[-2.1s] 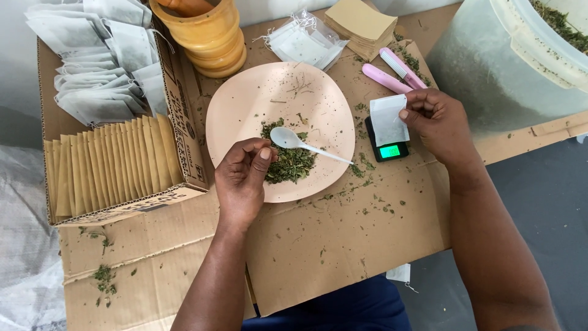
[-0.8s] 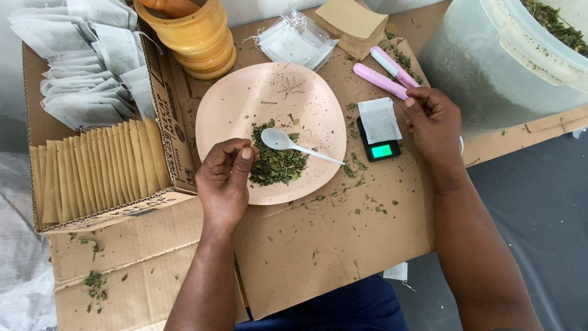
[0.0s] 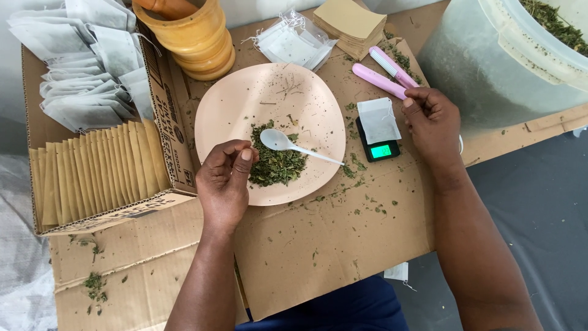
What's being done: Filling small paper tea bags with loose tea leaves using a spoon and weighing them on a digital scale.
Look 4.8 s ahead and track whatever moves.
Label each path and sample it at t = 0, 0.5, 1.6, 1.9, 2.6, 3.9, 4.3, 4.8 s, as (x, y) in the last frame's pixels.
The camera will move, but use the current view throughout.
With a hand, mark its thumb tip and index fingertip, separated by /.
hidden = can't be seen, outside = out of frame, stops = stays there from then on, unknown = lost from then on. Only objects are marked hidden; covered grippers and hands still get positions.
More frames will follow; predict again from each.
white paper tea bag: (379, 120) (378, 121) (370, 112) (296, 147) (260, 143) (253, 143) stops
left hand: (248, 151)/(249, 145) (248, 152)/(250, 145) (263, 159)/(261, 149) (283, 173)/(267, 140) (269, 160)/(260, 146) stops
right hand: (410, 99)/(408, 94) (398, 99)/(394, 93) (387, 100)/(393, 96) (312, 141)/(311, 136) (376, 118)/(371, 107) (399, 126)/(377, 124) (401, 124)/(376, 124) (401, 133)/(401, 113)

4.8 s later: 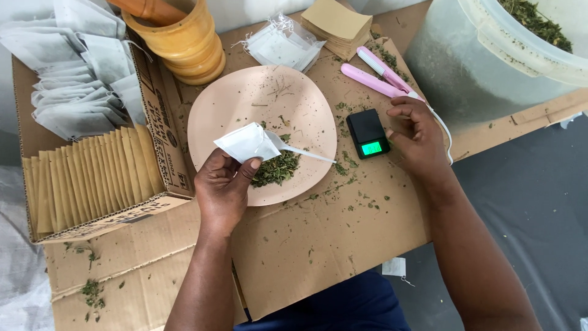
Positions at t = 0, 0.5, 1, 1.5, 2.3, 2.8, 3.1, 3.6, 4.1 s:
white paper tea bag: (246, 143) (248, 144) (248, 144) (250, 144) (262, 151) (264, 149) (315, 123) (377, 108) (374, 111)
left hand: (259, 160)/(248, 145) (259, 159)/(249, 147) (260, 160)/(251, 146) (261, 160)/(251, 145) (271, 166)/(264, 152) (273, 168)/(265, 152) (259, 164)/(253, 144) stops
right hand: (390, 129)/(389, 110) (388, 138)/(384, 113) (387, 138)/(382, 113) (391, 123)/(392, 108) (286, 143)/(276, 135) (285, 141)/(280, 143) (335, 121)/(333, 123) (392, 100)/(390, 103) (387, 104)/(385, 105)

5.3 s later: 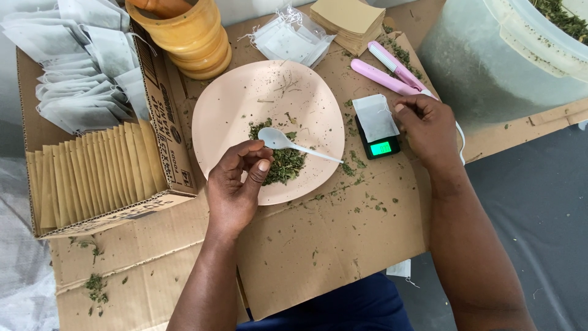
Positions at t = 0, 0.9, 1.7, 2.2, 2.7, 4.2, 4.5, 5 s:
white paper tea bag: (375, 118) (375, 118) (375, 118) (375, 118) (375, 118) (373, 111) (283, 133) (235, 148)
left hand: (265, 162)/(262, 143) (265, 161)/(262, 143) (266, 162)/(264, 144) (265, 161)/(262, 144) (265, 161)/(262, 143) (257, 159)/(251, 141) (255, 163)/(240, 132) (236, 150)/(224, 142)
right hand: (400, 107)/(394, 103) (404, 105)/(397, 100) (404, 105)/(397, 101) (403, 105)/(396, 101) (399, 102)/(392, 95) (422, 100)/(391, 98) (319, 144)/(297, 114) (265, 173)/(244, 135)

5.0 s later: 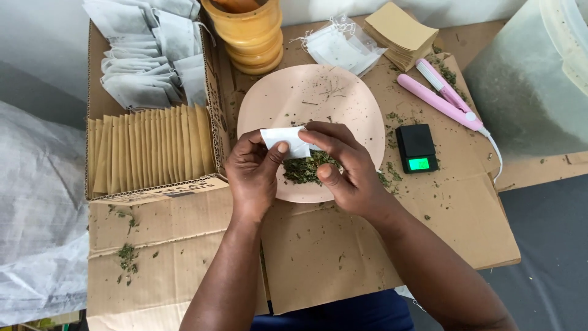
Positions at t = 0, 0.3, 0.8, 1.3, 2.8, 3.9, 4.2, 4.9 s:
white plastic spoon: (315, 147) (315, 147) (327, 146) (340, 132) (336, 126) (337, 138) (333, 140) (333, 142)
left hand: (284, 144)/(274, 135) (274, 140)/(272, 140) (266, 139)/(270, 141) stops
right hand: (322, 168)/(302, 129) (337, 138)/(333, 122) (340, 157)/(336, 145) (355, 141)/(351, 133) (358, 126)/(349, 128) (356, 139)/(345, 137) (350, 143)/(341, 140) (348, 144)/(341, 142)

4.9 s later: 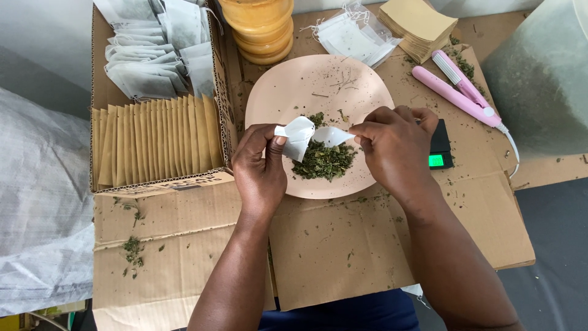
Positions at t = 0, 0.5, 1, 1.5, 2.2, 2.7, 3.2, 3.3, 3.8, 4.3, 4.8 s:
white paper tea bag: (295, 138) (295, 138) (295, 138) (304, 144) (316, 154) (318, 155) (314, 150) (312, 148) (312, 144) (315, 146) (316, 152)
white plastic spoon: (345, 136) (348, 133) (346, 138) (358, 124) (355, 119) (353, 122) (365, 115) (359, 125) (334, 143) (337, 144) (341, 144)
left hand: (278, 132)/(284, 132) (278, 133)/(284, 132) (279, 133)/(285, 132) (290, 134)/(294, 136) (303, 142)/(306, 156) (307, 142)/(308, 162) (299, 141)/(305, 144) (299, 138)/(305, 140) (298, 137)/(306, 135) (304, 141)/(311, 134) (318, 150)/(317, 144)
right hand: (360, 139)/(353, 136) (363, 136)/(359, 133) (360, 140)/(356, 138) (379, 123)/(371, 122) (375, 116)/(365, 117) (376, 120)/(365, 119) (385, 122)/(378, 111) (381, 129)/(369, 125) (339, 135)/(335, 130) (329, 144)/(325, 145) (332, 145)/(328, 141)

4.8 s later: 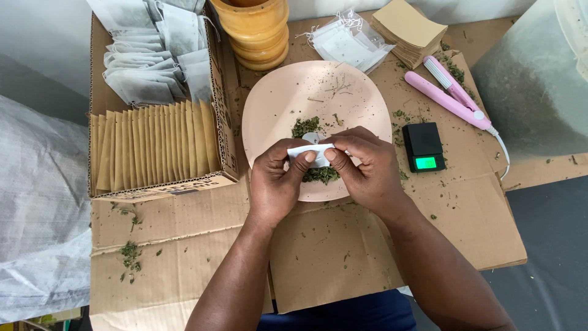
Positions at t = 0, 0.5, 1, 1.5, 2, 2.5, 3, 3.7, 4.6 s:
white paper tea bag: (311, 155) (301, 149) (301, 149) (303, 150) (303, 150) (302, 151) (303, 151) (307, 153) (358, 147)
left hand: (312, 153)/(312, 147) (302, 147)/(300, 141) (300, 147)/(300, 141) (301, 148)/(301, 142) (302, 148)/(301, 143) (302, 148)/(300, 142) (303, 147)/(302, 142) (307, 150)/(305, 145) (309, 157)/(305, 132)
right hand: (326, 148)/(322, 144) (431, 124)/(418, 116) (457, 136)/(428, 135) (455, 134)/(429, 135) (454, 134)/(428, 135) (502, 143)/(462, 124) (506, 138)/(466, 123) (376, 163)/(375, 147) (381, 150)/(378, 146)

